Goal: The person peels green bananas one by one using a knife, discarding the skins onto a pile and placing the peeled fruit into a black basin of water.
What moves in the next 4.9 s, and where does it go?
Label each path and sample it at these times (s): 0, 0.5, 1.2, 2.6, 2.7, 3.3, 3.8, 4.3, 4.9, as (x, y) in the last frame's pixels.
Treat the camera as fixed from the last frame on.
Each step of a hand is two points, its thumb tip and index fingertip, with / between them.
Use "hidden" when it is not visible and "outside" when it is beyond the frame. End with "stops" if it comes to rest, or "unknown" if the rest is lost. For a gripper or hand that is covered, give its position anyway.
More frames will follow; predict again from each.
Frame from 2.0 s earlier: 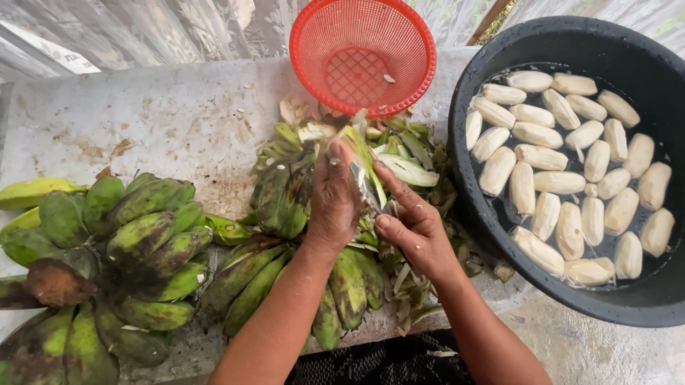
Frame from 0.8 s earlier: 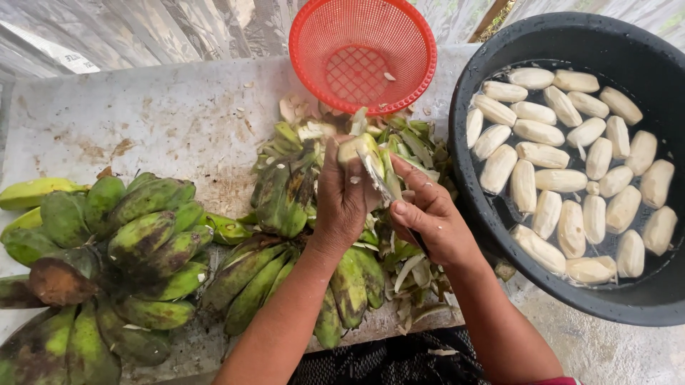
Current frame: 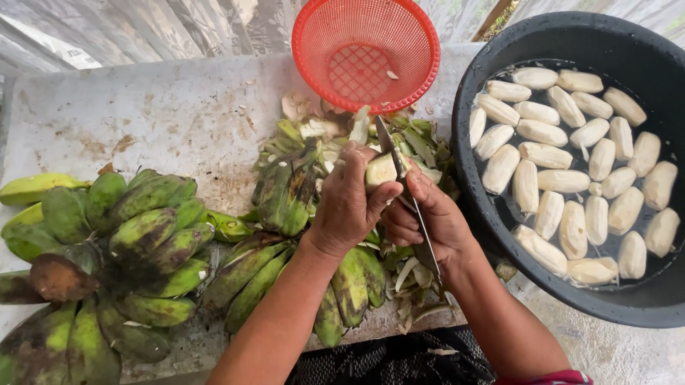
kitchen knife: (407, 192) (420, 196) (370, 193) (413, 206) (413, 206) (401, 212) (376, 214) (368, 205) (387, 196)
pale, partly peeled banana: (380, 172) (364, 167) (349, 154) (350, 165) (353, 163) (365, 172) (351, 158) (351, 163) (358, 168)
left hand: (396, 184)/(373, 158) (330, 143)/(367, 141) (324, 139)/(349, 139) (319, 140)/(351, 138) (319, 138)/(351, 135) (344, 148)/(364, 139) (316, 137)/(356, 140) (321, 143)/(350, 139) (326, 142)/(362, 127)
right hand: (415, 177)/(395, 170) (436, 179)/(401, 181) (371, 210)/(374, 161) (422, 202)/(405, 167) (406, 200)/(411, 153) (404, 198)/(382, 168) (372, 236)/(386, 174) (364, 226)/(376, 173) (389, 215)/(402, 155)

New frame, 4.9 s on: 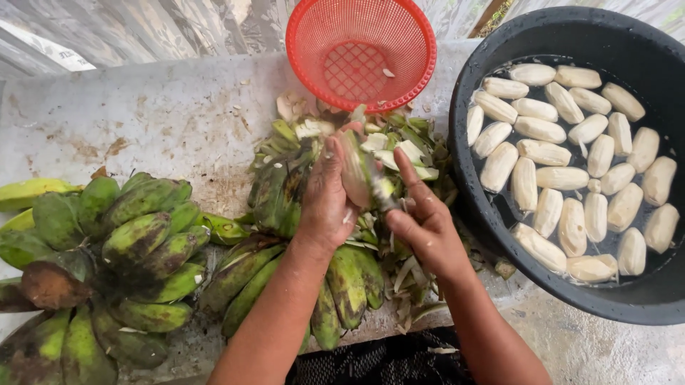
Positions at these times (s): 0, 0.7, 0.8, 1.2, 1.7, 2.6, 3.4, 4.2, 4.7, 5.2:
kitchen knife: (385, 198) (404, 192) (406, 194) (406, 192) (420, 183) (404, 198) (410, 198) (412, 196) (407, 197) (385, 198)
pale, partly peeled banana: (355, 169) (378, 159) (383, 157) (384, 158) (387, 162) (374, 152) (365, 149) stops
left hand: (323, 143)/(360, 127) (379, 164)/(378, 124) (391, 171)/(382, 125) (391, 176)/(386, 129) (398, 183)/(395, 138) (386, 174)/(375, 128) (351, 148)/(363, 128) (361, 160)/(364, 121) (346, 142)/(359, 117) (348, 147)/(351, 131)
right hand: (387, 217)/(401, 156) (407, 197)/(402, 153) (407, 196)/(404, 146) (410, 197)/(404, 160) (436, 159)/(405, 167) (403, 188)/(398, 159) (415, 183)/(392, 158) (422, 180)/(407, 169) (409, 203)/(402, 169) (383, 216)/(394, 163)

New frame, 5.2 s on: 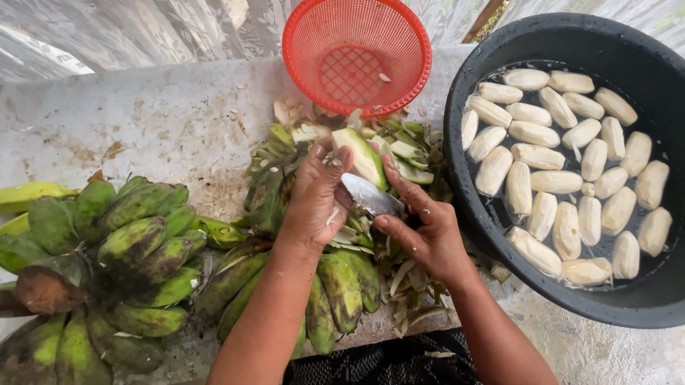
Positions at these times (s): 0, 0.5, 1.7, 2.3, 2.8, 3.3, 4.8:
kitchen knife: (380, 203) (403, 203) (429, 180) (396, 210) (379, 204) (393, 194) (413, 201)
pale, partly peeled banana: (360, 158) (365, 159) (365, 159) (325, 139) (350, 147) (348, 149) (364, 159)
left hand: (342, 153)/(346, 137) (354, 159)/(360, 127) (354, 160)/(364, 132) (304, 140)/(319, 120) (335, 150)/(342, 120) (335, 151)/(335, 117) (342, 152)/(358, 122)
right hand: (378, 221)/(388, 168) (400, 205)/(391, 163) (447, 156)/(425, 193) (402, 224)/(403, 185) (379, 223)/(403, 156) (390, 209)/(408, 149) (411, 214)/(412, 160)

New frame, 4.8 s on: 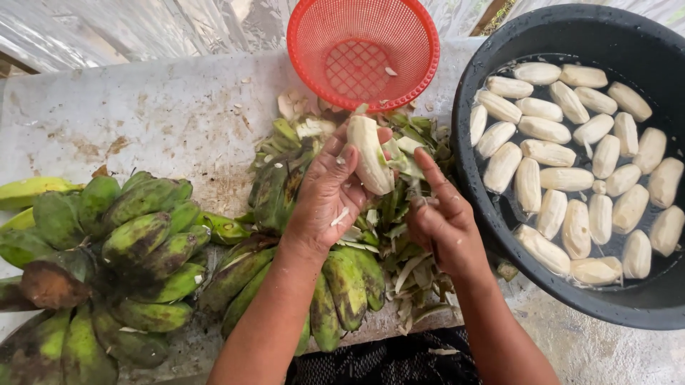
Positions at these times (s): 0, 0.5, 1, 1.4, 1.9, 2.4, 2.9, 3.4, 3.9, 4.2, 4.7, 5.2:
kitchen knife: (420, 198) (395, 216) (400, 202) (425, 208) (397, 171) (378, 193) (410, 178) (387, 195) (407, 172) (381, 196) (407, 172) (384, 198)
pale, partly peeled banana: (370, 154) (372, 157) (381, 165) (360, 164) (361, 167) (361, 171) (367, 169) (367, 169) (362, 172) (364, 168) stops
left hand: (348, 147)/(364, 116) (350, 148)/(369, 117) (364, 158)/(381, 134) (338, 142)/(370, 131) (346, 143)/(370, 130) (349, 146)/(370, 134) (363, 154)/(375, 131) (359, 157)/(374, 129) (347, 147)/(373, 133) (356, 152)/(373, 132) (353, 155)/(372, 129) (349, 153)/(370, 128)
right hand: (418, 211)/(418, 156) (397, 238)/(417, 155) (399, 219)/(422, 141) (421, 213)/(400, 171) (397, 181)/(401, 185) (382, 210)/(384, 200) (412, 183)/(406, 182) (393, 212)/(384, 198) (409, 180)/(404, 180) (386, 211)/(387, 208) (410, 179)/(405, 177) (387, 212)/(382, 212)

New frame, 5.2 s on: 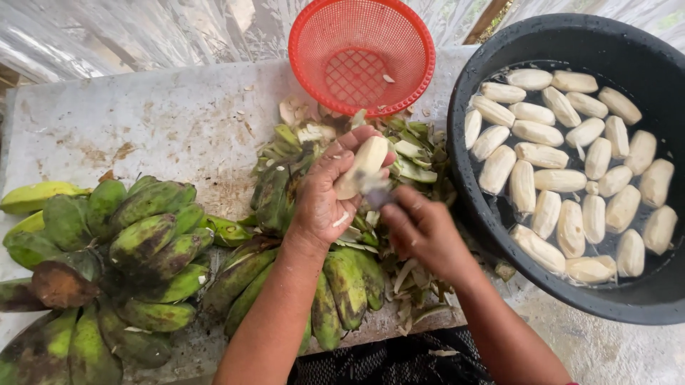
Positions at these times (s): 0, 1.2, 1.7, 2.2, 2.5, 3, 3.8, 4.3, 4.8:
kitchen knife: (382, 198) (397, 189) (373, 199) (410, 209) (414, 212) (392, 192) (557, 189) (402, 192) (334, 190)
pale, partly peeled banana: (362, 167) (358, 160) (354, 164) (360, 169) (371, 162) (372, 169) (531, 153) (518, 156) (518, 156)
green banana: hidden hidden hidden hidden hidden hidden hidden (303, 200) (305, 185)
left hand: (348, 154)/(368, 130) (339, 142)/(367, 124) (342, 152)/(346, 124) (348, 155)/(367, 131) (385, 175)/(374, 132) (356, 172)/(374, 133) (367, 162)/(363, 140) (283, 154)/(276, 144) (315, 199)/(301, 130)
right hand: (385, 212)/(380, 212) (399, 205)/(398, 201) (376, 216)/(383, 205) (405, 197)/(392, 195) (413, 219)/(400, 194) (394, 212)/(394, 168) (557, 173)/(550, 148) (389, 219)/(386, 172) (336, 210)/(345, 156)

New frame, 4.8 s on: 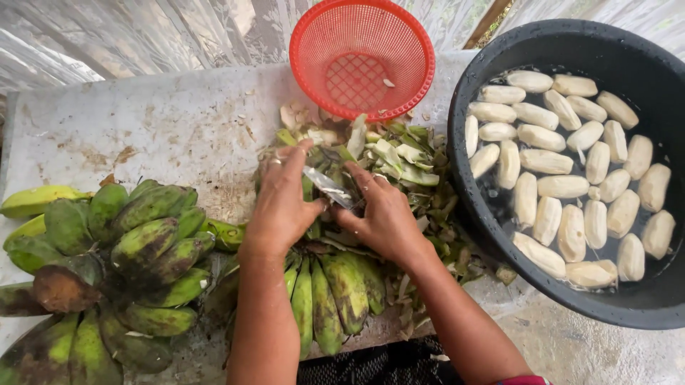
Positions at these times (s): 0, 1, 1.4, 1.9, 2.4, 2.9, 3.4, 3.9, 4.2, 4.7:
kitchen knife: (337, 192) (436, 189) (431, 207) (394, 208) (389, 203) (384, 198) (433, 193) (440, 208) (426, 210) (391, 205)
green banana: (308, 187) (399, 174) (364, 181) (373, 163) (392, 182) (393, 185) (389, 174) (352, 156) (371, 145) (376, 159)
left hand: (318, 201)/(305, 133) (320, 180)/(316, 158) (379, 207)/(365, 163) (386, 181)/(362, 155) (380, 190)/(368, 177) (368, 193)/(367, 178) (418, 200)/(398, 171) (332, 144)/(347, 130) (349, 148)/(365, 120) (363, 159)/(371, 143)
right hand: (339, 212)/(348, 159) (416, 200)/(416, 158) (417, 238)/(415, 184) (402, 231)/(407, 165) (395, 225)/(394, 181) (391, 213)/(394, 181) (447, 171)/(417, 190) (459, 176)/(394, 175) (449, 188)/(406, 179) (394, 223)/(413, 163)

